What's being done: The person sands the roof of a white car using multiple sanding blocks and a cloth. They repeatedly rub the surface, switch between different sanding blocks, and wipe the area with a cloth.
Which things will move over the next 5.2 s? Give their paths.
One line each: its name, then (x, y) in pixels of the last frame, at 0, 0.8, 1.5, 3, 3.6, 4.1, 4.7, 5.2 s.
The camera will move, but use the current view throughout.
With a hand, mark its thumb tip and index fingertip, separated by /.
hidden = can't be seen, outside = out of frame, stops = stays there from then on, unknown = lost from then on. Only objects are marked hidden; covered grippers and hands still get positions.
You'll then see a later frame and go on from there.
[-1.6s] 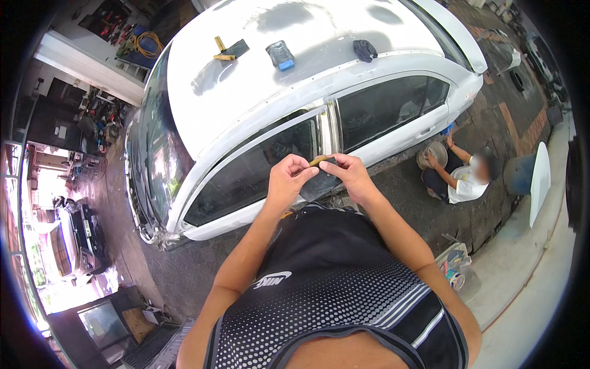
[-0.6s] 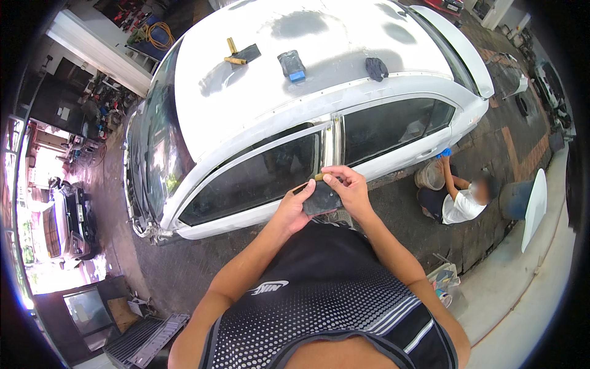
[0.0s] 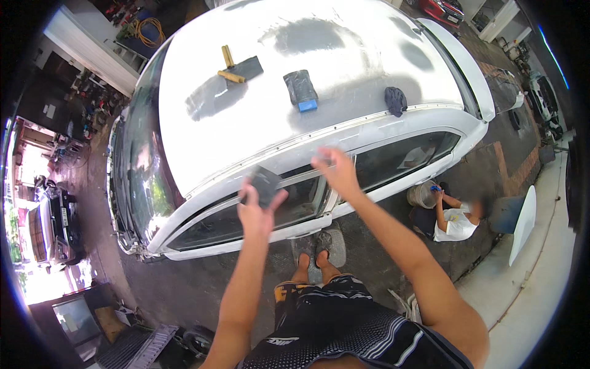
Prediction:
yellow sanding block with dark sandpaper: (264, 186) (232, 147) (282, 105) (283, 57) (310, 80) (276, 72) (287, 68) (298, 60)
blue sanding block wrapped in sandpaper: (301, 90) (252, 97) (258, 92) stops
dark crumpled cloth: (395, 101) (395, 101) (322, 72) (387, 101) (388, 100) (387, 99) stops
left hand: (247, 184)/(251, 175) (234, 150)/(224, 135) (277, 103)/(277, 93) (296, 66)/(289, 54) (317, 88)/(315, 72) (290, 79)/(276, 67) (304, 77)/(290, 62) (314, 66)/(302, 54)
right hand: (314, 162)/(322, 151) (256, 104)/(273, 76) (305, 71)/(313, 72) (381, 104)/(388, 96) (381, 102)/(388, 95) (379, 102)/(387, 94) (376, 102)/(384, 92) (375, 100)/(384, 91)

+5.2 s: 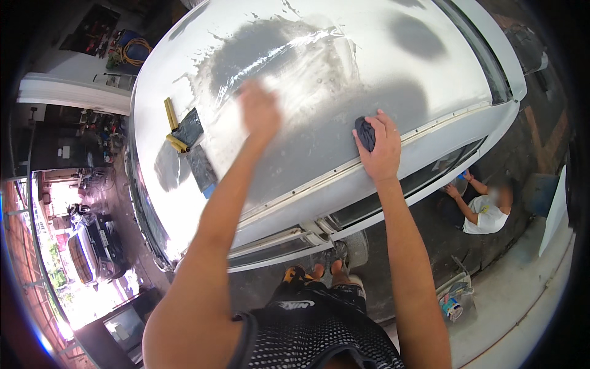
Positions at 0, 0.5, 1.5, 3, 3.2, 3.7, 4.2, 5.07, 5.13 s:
yellow sanding block with dark sandpaper: (252, 91) (281, 50) (323, 72) (256, 51) (315, 118) (282, 93) (234, 79) (260, 118) (271, 132)
dark crumpled cloth: (365, 134) (362, 131) (366, 132) (352, 129) (376, 132) (370, 129) (359, 127) (371, 130) (373, 131)
left hand: (274, 93)/(257, 79) (293, 64)/(290, 46) (335, 90)/(335, 69) (273, 56)/(266, 44) (324, 147)/(329, 120) (294, 108)/(293, 88) (251, 85)/(242, 71) (269, 126)/(258, 104) (283, 148)/(274, 123)
right hand: (358, 132)/(369, 118) (353, 130)/(364, 116) (359, 130)/(371, 116) (344, 128)/(355, 114) (369, 131)/(381, 119) (361, 128)/(373, 115) (350, 126)/(361, 113) (359, 128)/(370, 117) (364, 128)/(376, 117)

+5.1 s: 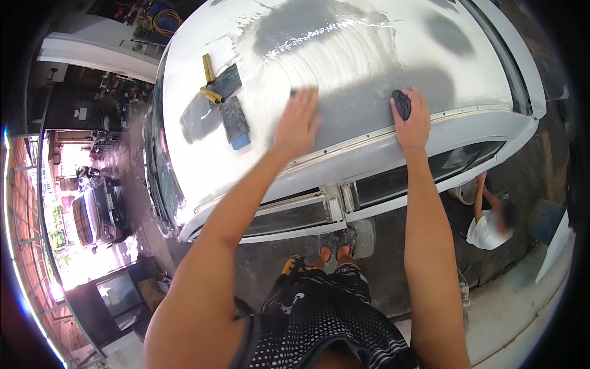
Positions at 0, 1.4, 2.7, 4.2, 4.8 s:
yellow sanding block with dark sandpaper: (301, 94) (373, 56) (375, 64) (343, 46) (260, 166)
yellow sanding block with loose sandpaper: (218, 90) (218, 90) (192, 109) (199, 106) (199, 106)
left hand: (312, 109)/(306, 85) (393, 81)/(378, 46) (215, 122)/(210, 110) (320, 45)/(335, 44) (257, 171)/(251, 160)
right hand: (393, 100)/(404, 91) (400, 94)/(413, 88) (403, 98)/(416, 91) (396, 97)/(410, 89) (314, 144)/(322, 134)

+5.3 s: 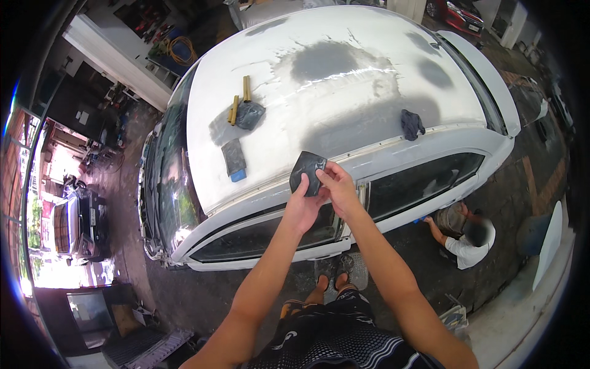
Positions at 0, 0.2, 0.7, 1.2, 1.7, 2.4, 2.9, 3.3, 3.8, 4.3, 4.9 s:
yellow sanding block with dark sandpaper: (308, 173) (313, 169) (327, 160) (331, 147) (286, 86) (333, 57) (327, 46) (298, 46) (324, 66) (286, 62) (309, 85)
dark crumpled cloth: (411, 125) (411, 125) (411, 125) (411, 125) (412, 116) (420, 117) stops
left hand: (307, 174)/(317, 170) (308, 171)/(314, 165) (321, 158)/(325, 152) (321, 145)/(331, 145) (291, 91)/(288, 85) (346, 63)/(337, 53) (343, 54)/(337, 48) (313, 47)/(305, 45) (320, 66)/(315, 59) (299, 67)/(291, 61) (313, 92)/(310, 80)
right hand: (318, 170)/(318, 167) (323, 172)/(324, 168) (340, 166)/(337, 147) (341, 153)/(339, 133) (404, 118)/(410, 107) (417, 122)/(426, 107) stops

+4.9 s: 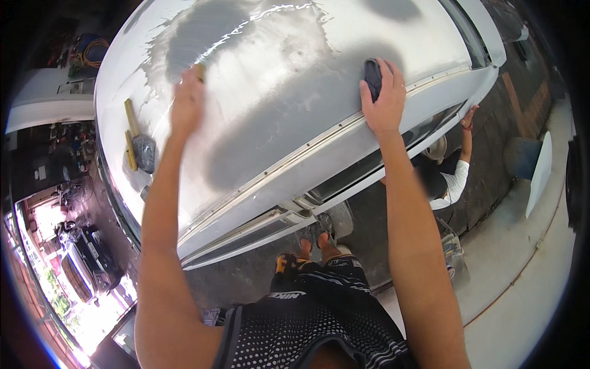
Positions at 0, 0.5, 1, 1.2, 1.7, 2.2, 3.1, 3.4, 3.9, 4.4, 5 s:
yellow sanding block with dark sandpaper: (195, 76) (217, 75) (161, 62) (223, 59) (172, 63) (162, 65) (202, 2) (215, 13) (237, 2) (243, 27) (263, 36)
left hand: (201, 84)/(195, 66) (219, 81)/(212, 61) (186, 63)/(179, 52) (213, 71)/(206, 53) (191, 72)/(184, 56) (184, 66)/(170, 58) (224, 1)/outside (243, 21)/(236, 8) (239, 6)/outside (251, 34)/(244, 20) (259, 43)/(252, 27)

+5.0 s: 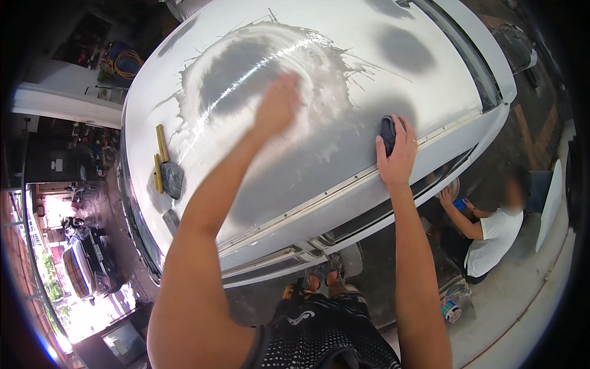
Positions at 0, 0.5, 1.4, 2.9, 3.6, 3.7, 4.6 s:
yellow sanding block with dark sandpaper: (287, 81) (239, 82) (262, 57) (200, 70) (310, 61) (275, 63) (184, 90)
left hand: (283, 89)/(276, 72) (259, 97)/(256, 79) (289, 71)/(274, 54) (224, 69)/(213, 63) (313, 69)/(305, 51) (289, 74)/(282, 55) (209, 93)/(196, 81)

